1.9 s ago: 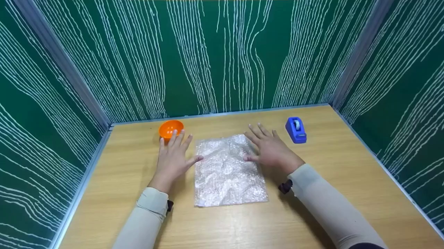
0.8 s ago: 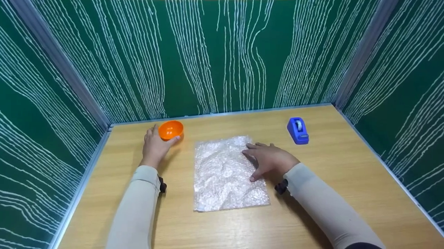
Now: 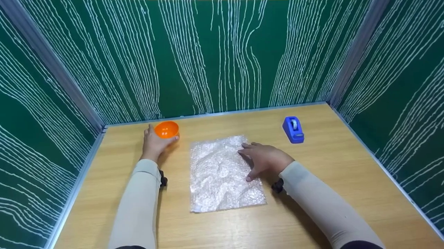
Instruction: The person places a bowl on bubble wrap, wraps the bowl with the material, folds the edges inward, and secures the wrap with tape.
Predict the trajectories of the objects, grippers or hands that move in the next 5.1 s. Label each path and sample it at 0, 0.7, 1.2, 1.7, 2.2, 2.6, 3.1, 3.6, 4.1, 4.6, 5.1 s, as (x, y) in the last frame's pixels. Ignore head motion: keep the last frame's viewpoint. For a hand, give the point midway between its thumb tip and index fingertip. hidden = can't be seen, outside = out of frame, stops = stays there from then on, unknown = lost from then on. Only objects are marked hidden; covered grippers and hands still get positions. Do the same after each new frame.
orange plastic bowl: (166, 130) (167, 132) (172, 133) (191, 142) (217, 156) (221, 162) stops
left hand: (173, 129) (176, 132) (181, 133) (201, 141) (225, 154) (230, 160) stops

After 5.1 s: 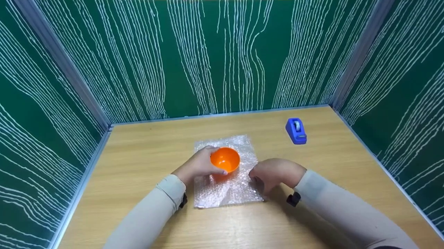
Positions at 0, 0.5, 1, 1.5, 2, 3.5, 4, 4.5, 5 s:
bubble wrap sheet: (229, 176) (228, 175) (228, 175) (226, 175) (224, 173) (220, 169) stops
left hand: (235, 160) (235, 160) (235, 161) (235, 160) (234, 160) (231, 152) stops
right hand: (270, 191) (270, 192) (268, 186) (263, 175) (252, 163) (236, 153) (251, 139) stops

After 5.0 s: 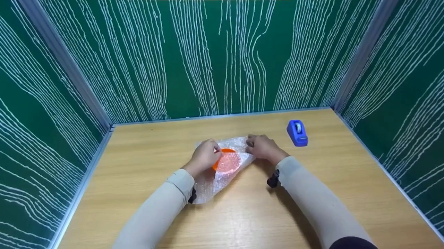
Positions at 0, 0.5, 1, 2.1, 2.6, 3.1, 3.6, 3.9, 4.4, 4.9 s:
left hand: (230, 152) (230, 152) (230, 152) (230, 151) (229, 152) (230, 152) (210, 141) (203, 143) (208, 140) (219, 145)
right hand: (254, 143) (256, 143) (256, 140) (244, 140) (240, 155) (239, 167) stops

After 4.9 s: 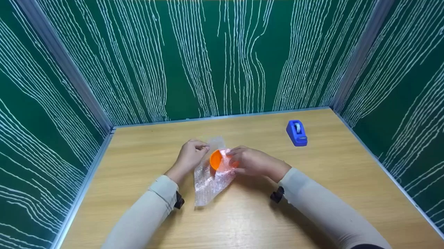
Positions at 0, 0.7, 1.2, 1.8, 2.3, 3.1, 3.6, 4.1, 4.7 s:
bubble wrap sheet: (214, 172) (218, 173) (219, 173) (218, 173) (217, 172) (217, 172) (218, 170) (218, 169) (223, 164)
left hand: (218, 146) (233, 158) (234, 161) (224, 160) (215, 168) (212, 193) (212, 185) (214, 179) (222, 161)

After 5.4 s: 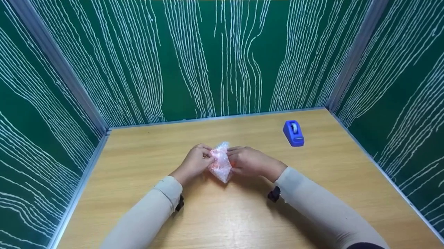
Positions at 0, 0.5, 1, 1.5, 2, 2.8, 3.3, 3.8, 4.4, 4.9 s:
right hand: (235, 165) (240, 163) (249, 146) (284, 122) (309, 128) (308, 133) (310, 132) (312, 131) (316, 133) (319, 135)

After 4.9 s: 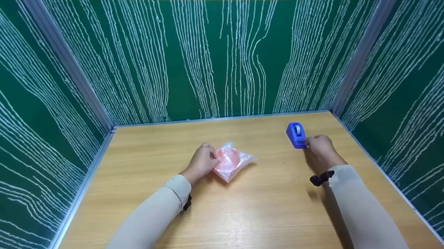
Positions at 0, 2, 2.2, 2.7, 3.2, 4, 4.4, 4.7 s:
piece of clear tape: (304, 140) (294, 144) (278, 144) (235, 153) (227, 156) (229, 157) stops
right hand: (322, 138) (302, 143) (284, 142) (245, 156) (240, 158) (243, 156) stops

